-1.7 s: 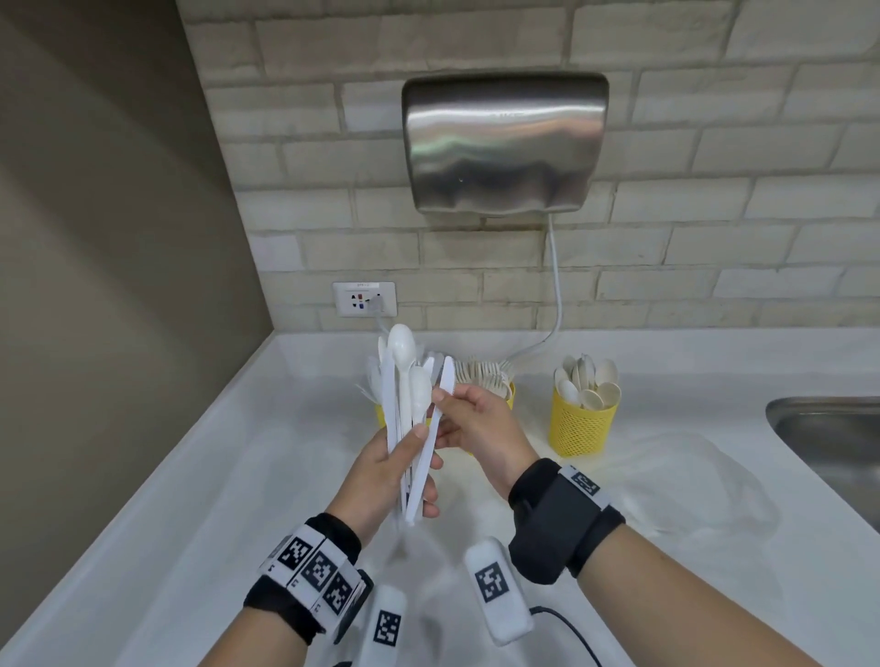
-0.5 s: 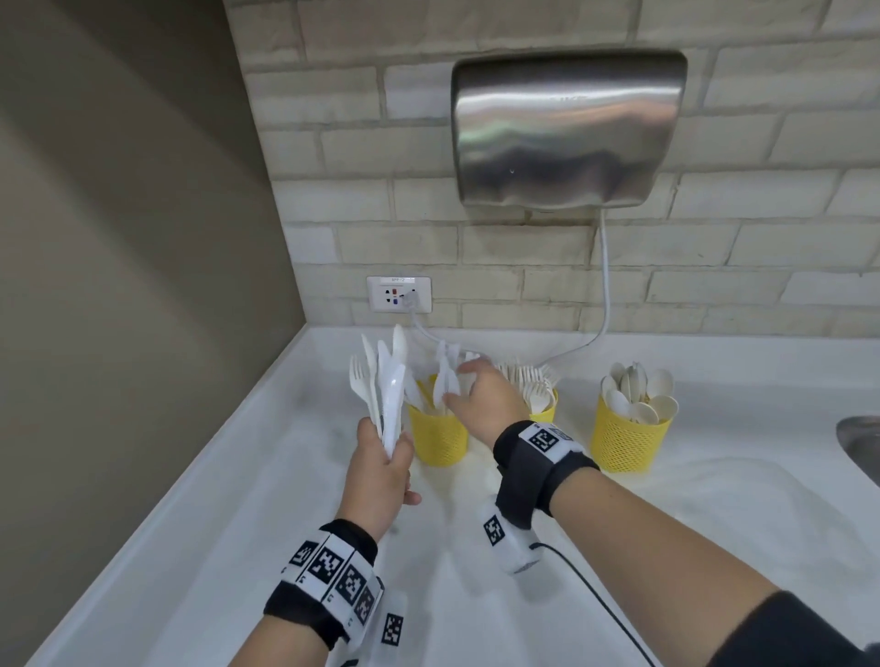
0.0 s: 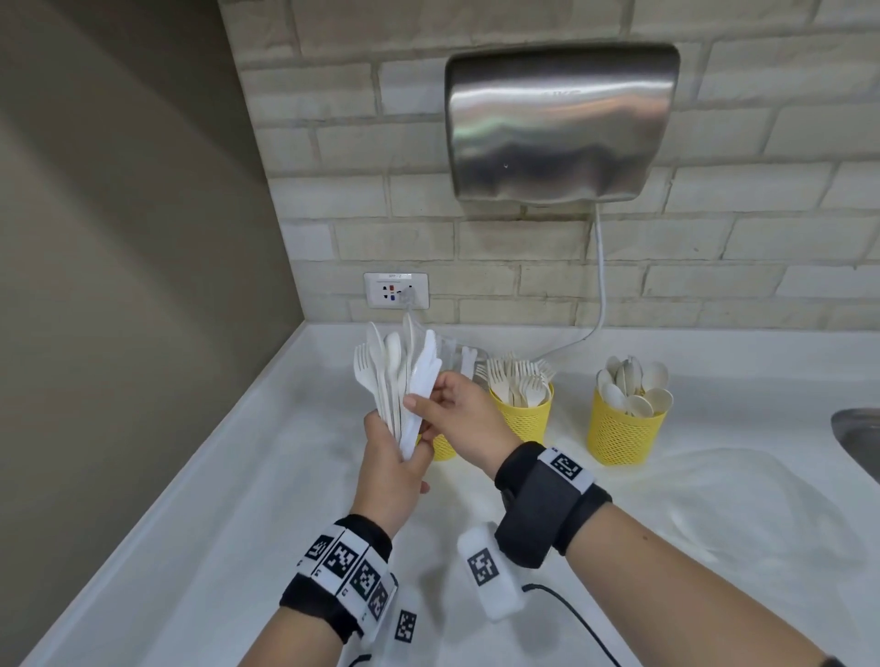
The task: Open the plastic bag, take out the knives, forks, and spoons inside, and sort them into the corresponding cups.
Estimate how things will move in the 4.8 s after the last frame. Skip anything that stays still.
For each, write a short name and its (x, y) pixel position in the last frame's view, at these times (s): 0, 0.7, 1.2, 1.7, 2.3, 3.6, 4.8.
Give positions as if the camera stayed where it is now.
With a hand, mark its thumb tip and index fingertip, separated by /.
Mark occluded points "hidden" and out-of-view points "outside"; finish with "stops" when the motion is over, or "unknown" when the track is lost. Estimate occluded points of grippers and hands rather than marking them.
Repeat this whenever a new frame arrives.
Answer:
bunch of white plastic cutlery: (389, 385) (372, 388) (372, 391) (386, 393) (418, 410) (437, 383) (477, 386)
pair of white plastic knives: (419, 392) (466, 328) (451, 376) hidden hidden hidden hidden
left hand: (424, 435)/(405, 413) (395, 411)/(396, 414) (390, 420)/(393, 419) (406, 425)/(402, 421) (421, 446)/(418, 436) (452, 405)/(449, 406) (480, 409)/(484, 416)
right hand: (405, 397)/(414, 395) (466, 313)/(467, 314) (444, 387)/(460, 408) (410, 378)/(419, 373) (421, 380)/(408, 382) (536, 341)/(530, 340) (466, 391)/(473, 398)

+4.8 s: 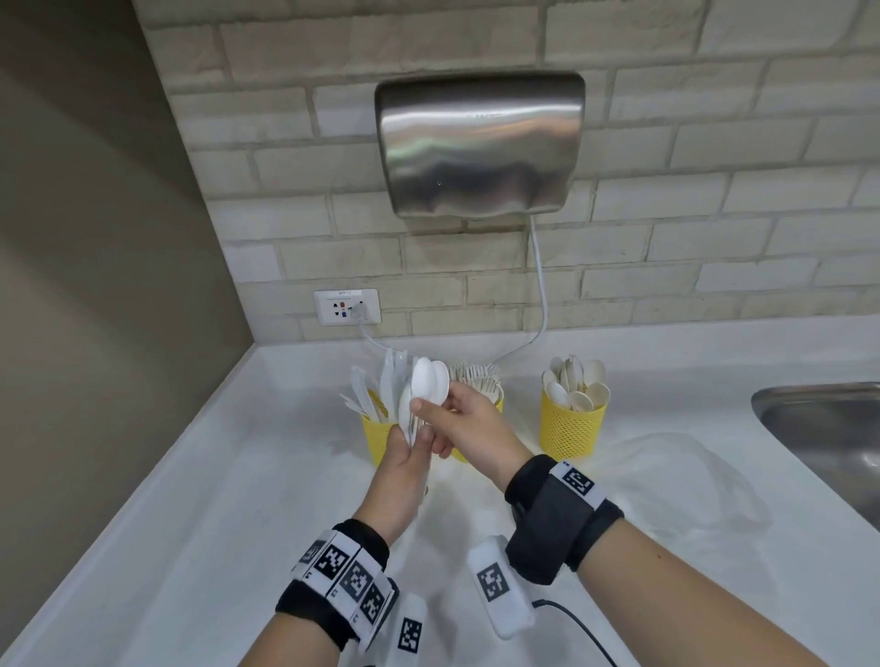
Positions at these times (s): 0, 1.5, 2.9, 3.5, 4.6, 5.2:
bunch of white plastic cutlery: (425, 395) (595, 366) hidden hidden hidden hidden
clear plastic bag: (681, 495) (681, 495) (661, 532) (646, 551) (629, 512) (568, 518)
small bunch of white plastic forks and spoon: hidden hidden (633, 529) (631, 532) (737, 392) (622, 430)
left hand: (429, 417)/(435, 424) (566, 370)/(573, 394) (598, 547)/(598, 508) (593, 534)/(572, 524) (598, 521)/(560, 523) (620, 463)/(609, 472)
right hand: (413, 401)/(421, 406) (580, 380)/(588, 391) (686, 537)/(665, 498) (654, 559)/(656, 544) (709, 365)/(692, 403) (579, 421)/(596, 457)

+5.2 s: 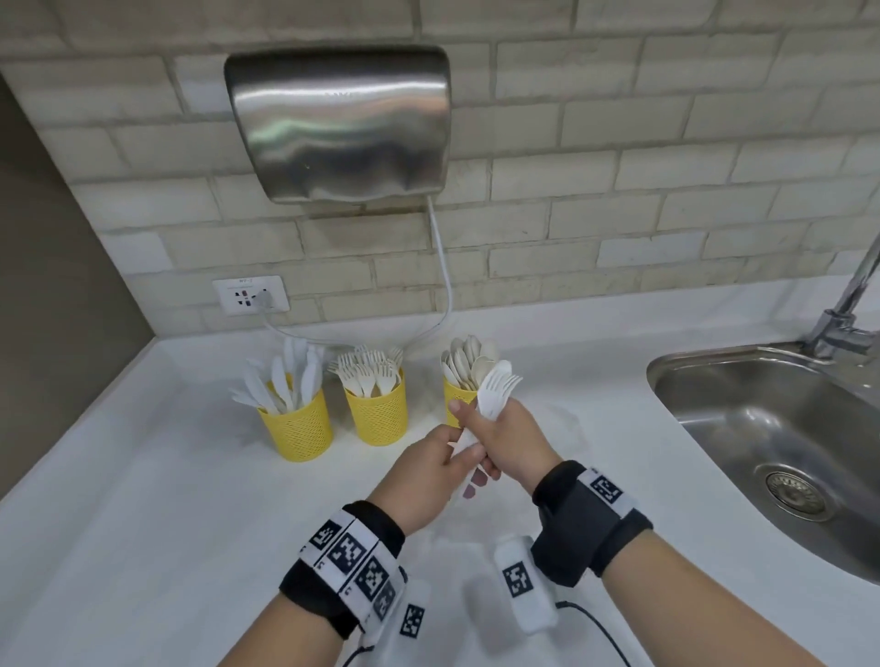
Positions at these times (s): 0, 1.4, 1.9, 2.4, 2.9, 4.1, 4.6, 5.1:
small bunch of white plastic forks and spoon: (484, 410) (353, 376) hidden hidden hidden hidden hidden hidden
white plastic spoon: hidden (309, 375) (424, 359) (492, 328) (477, 360) hidden hidden hidden
left hand: (483, 441)/(477, 449) (299, 402)/(330, 401) (423, 383)/(424, 390) (461, 387)/(458, 381) (458, 379)/(458, 382) (266, 387)/(260, 386) (269, 364)/(254, 356) (242, 377)/(242, 364)
right hand: (450, 403)/(466, 436) (370, 379)/(359, 383) (441, 330)/(436, 346) (507, 307)/(494, 305) (480, 368)/(473, 366) (322, 377)/(309, 367) (301, 353)/(272, 342) (307, 356)/(289, 335)

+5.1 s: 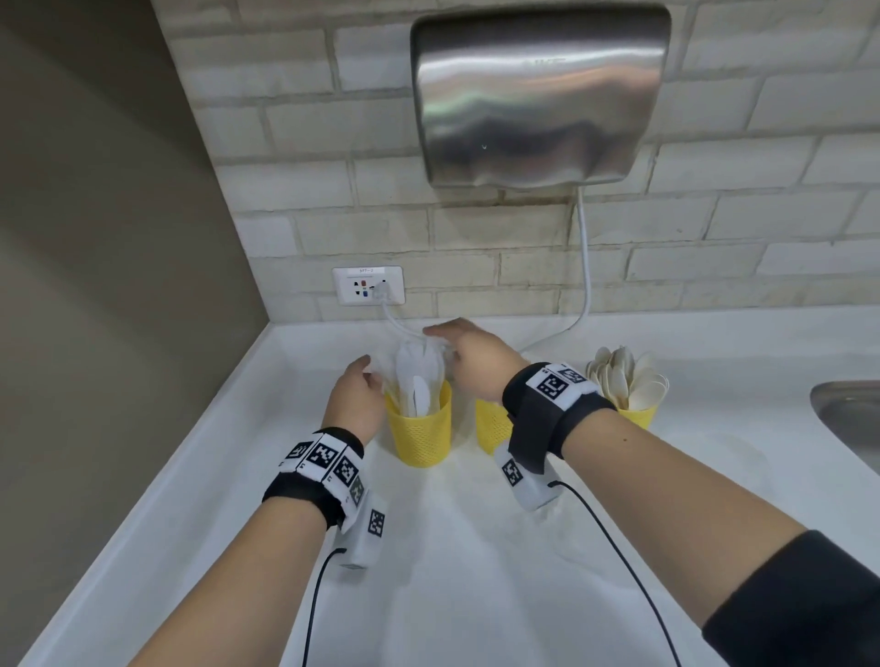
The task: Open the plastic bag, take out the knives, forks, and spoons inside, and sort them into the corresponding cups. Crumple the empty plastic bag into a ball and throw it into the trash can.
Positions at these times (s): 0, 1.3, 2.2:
clear plastic bag: (674, 495) (674, 495) (804, 609)
left hand: (374, 373)/(369, 359) (547, 488)/(552, 472) (835, 599)/(861, 602)
right hand: (450, 357)/(427, 332) (617, 513)/(624, 448) outside/(791, 539)

